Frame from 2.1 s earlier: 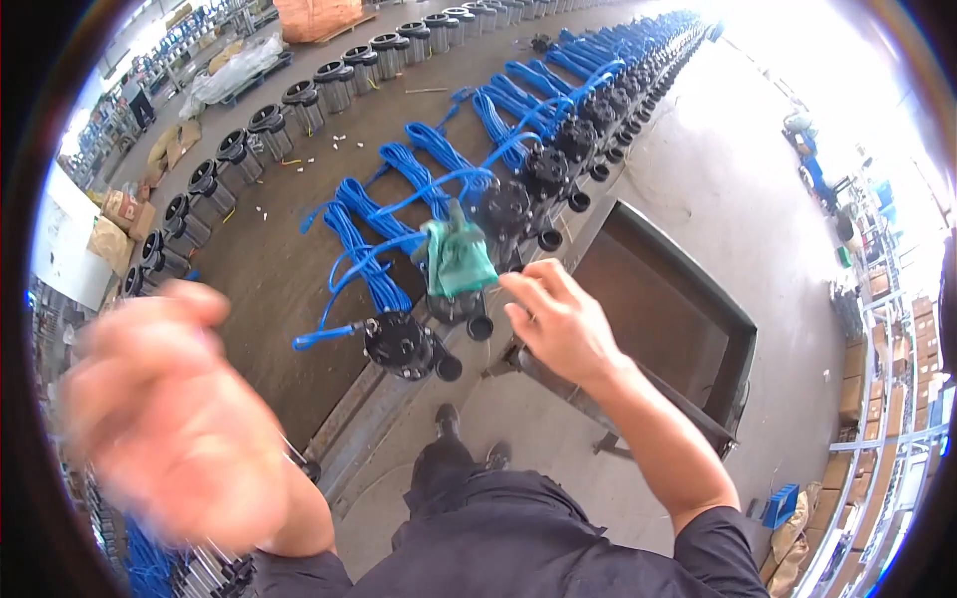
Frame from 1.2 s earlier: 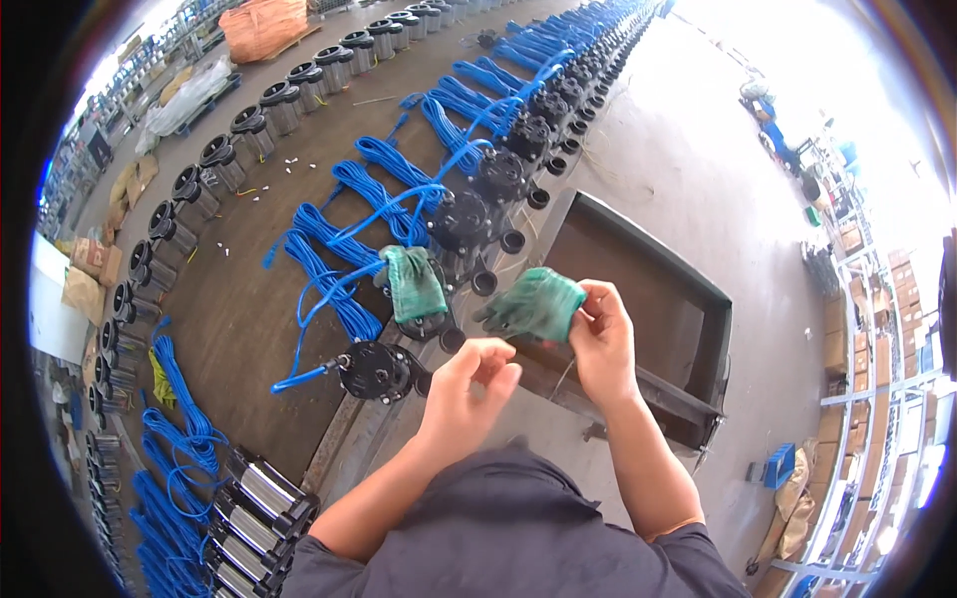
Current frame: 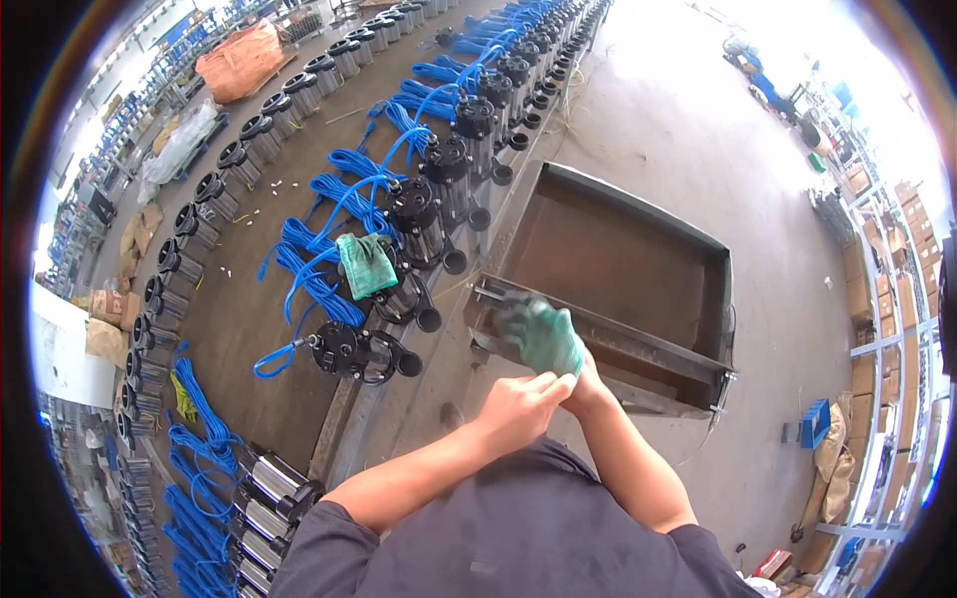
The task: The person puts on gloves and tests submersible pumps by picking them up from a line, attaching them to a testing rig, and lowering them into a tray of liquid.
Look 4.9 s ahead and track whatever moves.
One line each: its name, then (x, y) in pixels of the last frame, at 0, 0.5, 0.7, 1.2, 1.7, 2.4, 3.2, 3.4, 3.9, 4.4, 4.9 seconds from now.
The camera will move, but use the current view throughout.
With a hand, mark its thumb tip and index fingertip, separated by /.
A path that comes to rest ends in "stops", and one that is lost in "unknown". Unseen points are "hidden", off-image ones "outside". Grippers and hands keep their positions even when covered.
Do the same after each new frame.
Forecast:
left hand: (554, 399)/(568, 386) (552, 393)/(565, 380) (553, 382)/(555, 377) (514, 373)/(530, 359) (543, 397)/(555, 391) (375, 305)/(351, 289) (350, 254)/(356, 241) (340, 280)/(391, 219) (488, 331)/(504, 318) (496, 362)/(505, 354) (485, 362)/(489, 356)
right hand: (545, 333)/(529, 310) (520, 281)/(462, 310) (545, 260)/(497, 260) (568, 268)/(474, 263) (611, 311)/(488, 305) (582, 342)/(563, 322) (544, 362)/(523, 356) (543, 369)/(527, 353) (496, 383)/(503, 358) (506, 384)/(503, 375) (512, 404)/(512, 397)

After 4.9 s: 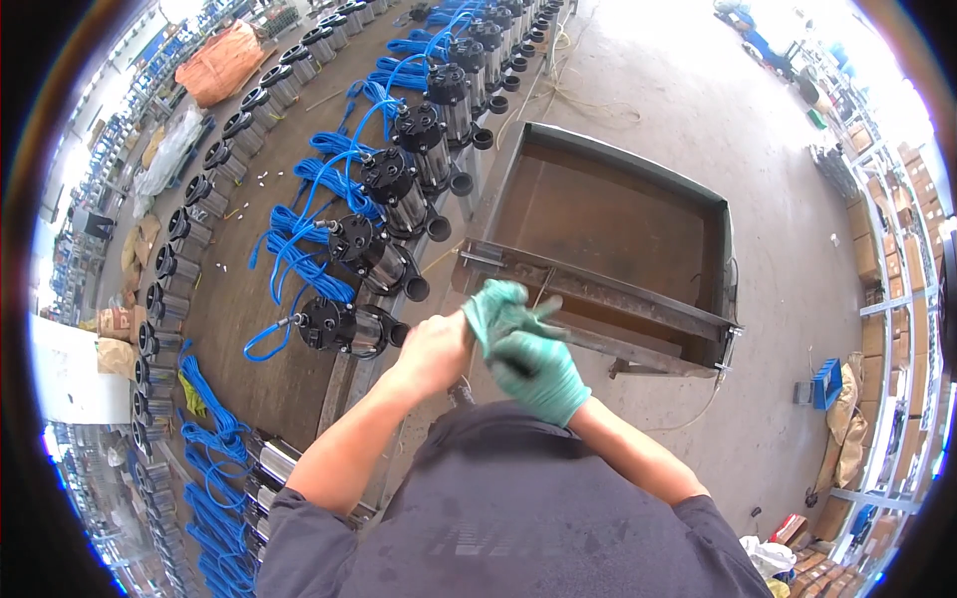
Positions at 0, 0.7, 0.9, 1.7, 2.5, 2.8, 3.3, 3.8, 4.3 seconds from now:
left hand: (468, 324)/(472, 318) (481, 314)/(493, 295) (482, 315)/(498, 288) (455, 246)/(501, 233) (483, 236)/(526, 268) (513, 263)/(502, 260) (541, 282)/(534, 270) (417, 242)/(468, 238) (414, 264)/(425, 241)
right hand: (496, 365)/(494, 358) (491, 322)/(500, 312) (492, 326)/(501, 316) (492, 346)/(495, 330) (479, 371)/(475, 357) (496, 326)/(499, 314) (473, 373)/(466, 369) (489, 345)/(491, 331) (479, 380)/(467, 355)

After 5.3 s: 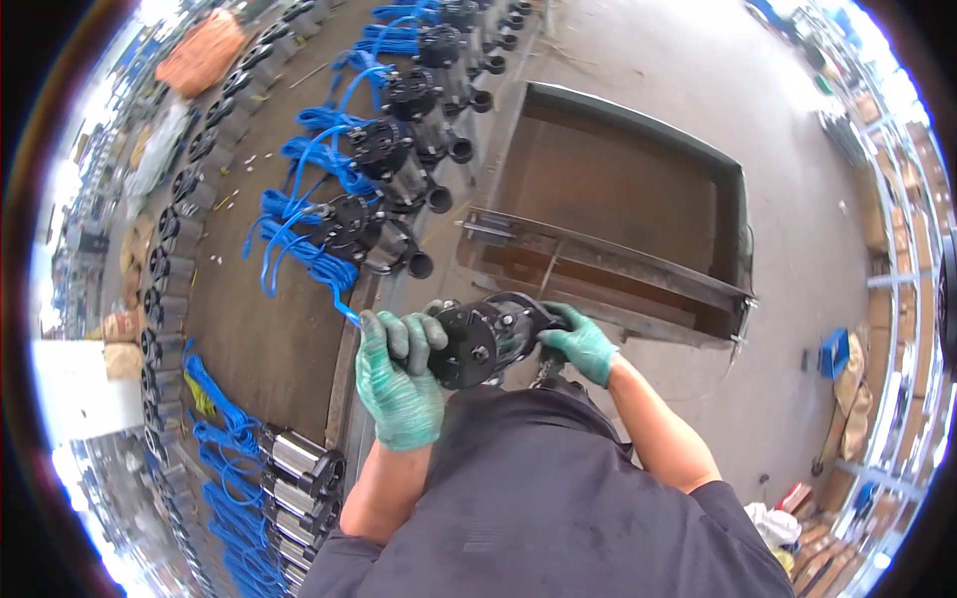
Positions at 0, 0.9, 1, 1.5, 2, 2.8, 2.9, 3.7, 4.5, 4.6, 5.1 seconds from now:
steel and black submersible pump with blue cable: (490, 335) (583, 273) (577, 274) (549, 270) (557, 273) (566, 277) (565, 277) (571, 277) (571, 280) (572, 279) (582, 285)
metal tube fitting with brass valve: (739, 318) (739, 318) (739, 318) (739, 318) (734, 324) (671, 315) (665, 313) stops
left hand: (362, 311)/(396, 351) (523, 249)/(515, 243) (539, 263)/(528, 248) (522, 259)/(507, 256) (526, 261)/(511, 258) (536, 264)/(517, 259) (536, 264)/(516, 259) (541, 265)/(520, 260) stops
right hand: (542, 335)/(540, 308) (646, 283)/(650, 282) (635, 283)/(640, 280) (705, 328)/(713, 327) (732, 345)/(737, 336) (687, 327)/(682, 317) (681, 324)/(676, 314) (669, 306)/(665, 305) (670, 299)/(657, 317) (672, 295)/(659, 305) (676, 286)/(658, 317)

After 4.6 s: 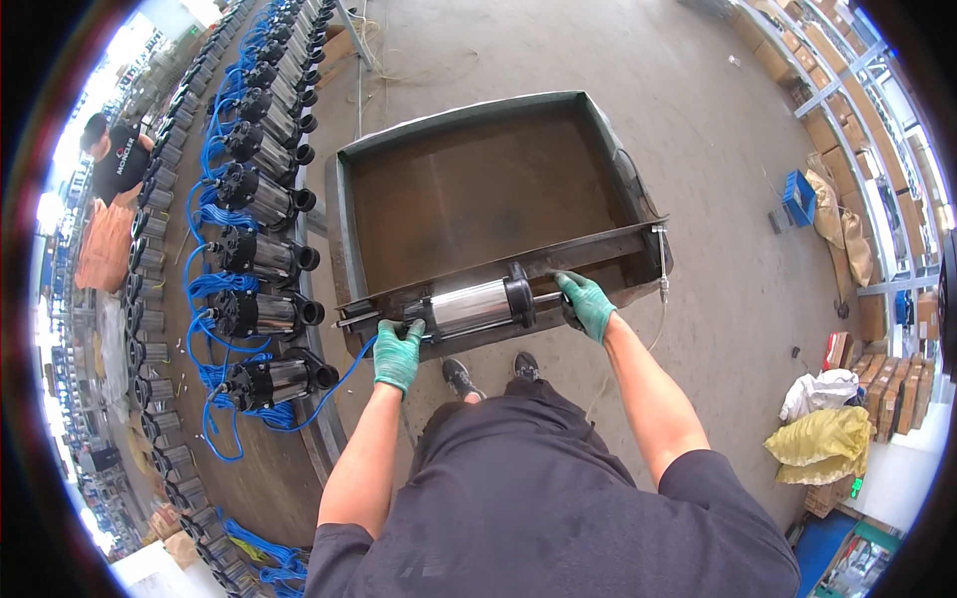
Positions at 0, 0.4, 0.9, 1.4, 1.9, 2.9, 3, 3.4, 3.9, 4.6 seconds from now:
metal air inflator with hose: (662, 262) (662, 262) (662, 262) (662, 262) (662, 262) (662, 262) (662, 262) (662, 262) (662, 262) (664, 232)
right hand: (559, 274)/(554, 290) (557, 263)/(561, 300) (565, 284)/(566, 294) (576, 286)/(571, 281) (558, 280)/(553, 287) (568, 305)/(555, 272) (564, 303)/(556, 277) (554, 295)/(555, 279) (556, 301)/(555, 281) (651, 223)/(665, 214)

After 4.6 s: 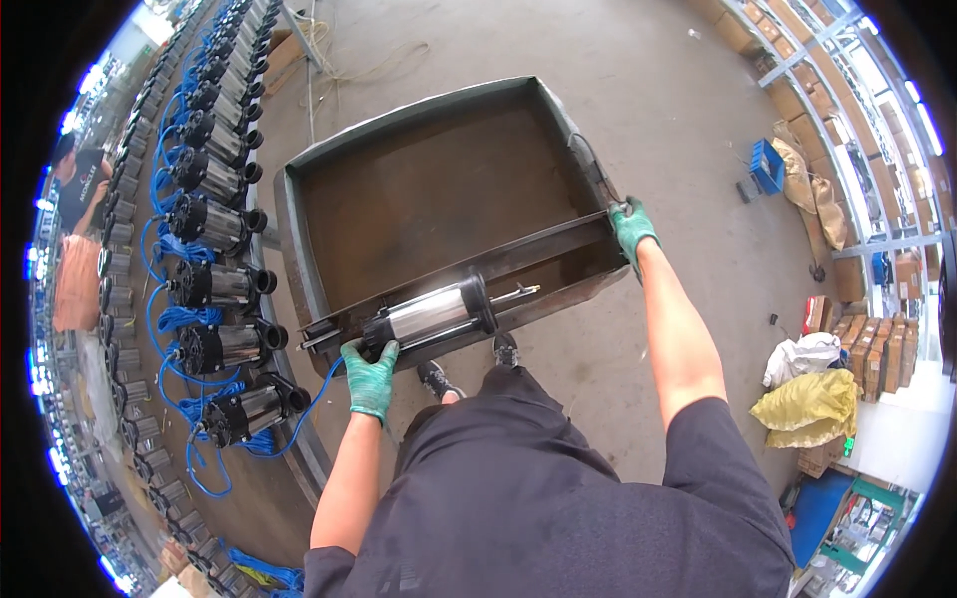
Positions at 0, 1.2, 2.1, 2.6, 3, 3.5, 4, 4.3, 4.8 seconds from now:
metal T-handled tube plug: (318, 339) (318, 339) (318, 339) (318, 339) (318, 339) (327, 336) (324, 344) (337, 349) (350, 347)
metal air inflator with hose: (625, 217) (558, 320) (558, 321) (631, 230) (626, 243) (599, 253) stops
left hand: (393, 343)/(366, 338) (397, 344)/(371, 340) (394, 345)/(367, 342) (393, 346)/(367, 341) (394, 343)/(371, 340) (306, 339)/(303, 341) (317, 347)/(313, 352) (324, 360)/(330, 351) (330, 348)/(341, 345)
right hand: (611, 208)/(626, 197) (548, 278)/(540, 280) (539, 274)/(535, 280) (626, 219)/(629, 216) (616, 209)/(626, 200) (458, 278)/(455, 269) (468, 277)/(466, 272) stops

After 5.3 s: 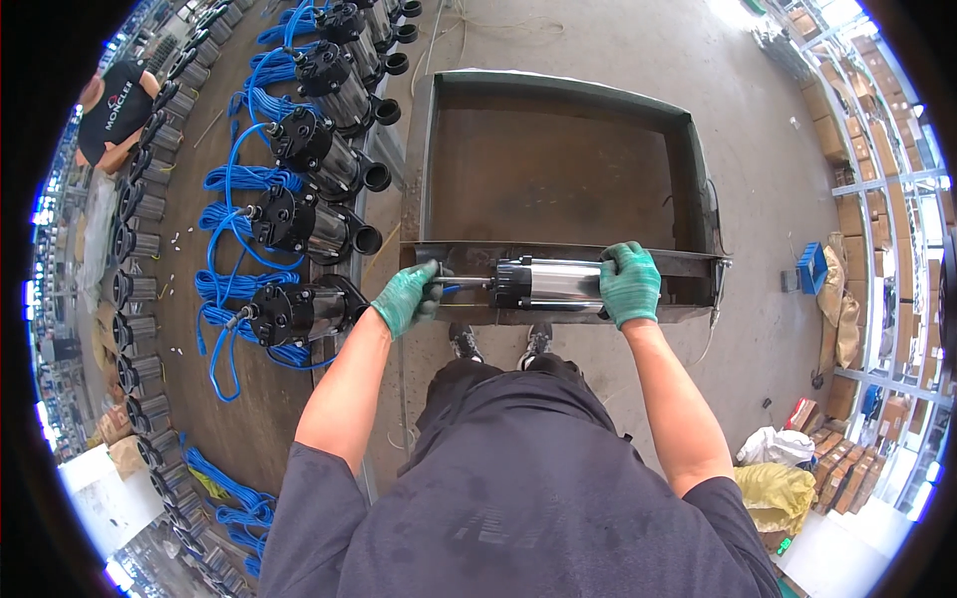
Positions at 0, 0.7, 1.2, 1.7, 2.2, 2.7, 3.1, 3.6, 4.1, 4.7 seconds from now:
left hand: (436, 263)/(449, 273) (447, 287)/(450, 267) (442, 269)/(452, 268) (445, 298)/(435, 289) (446, 290)/(448, 266) (448, 261)/(443, 295) (452, 298)/(447, 280) (452, 282)/(437, 301) (447, 297)/(440, 282) (432, 290)/(434, 281)

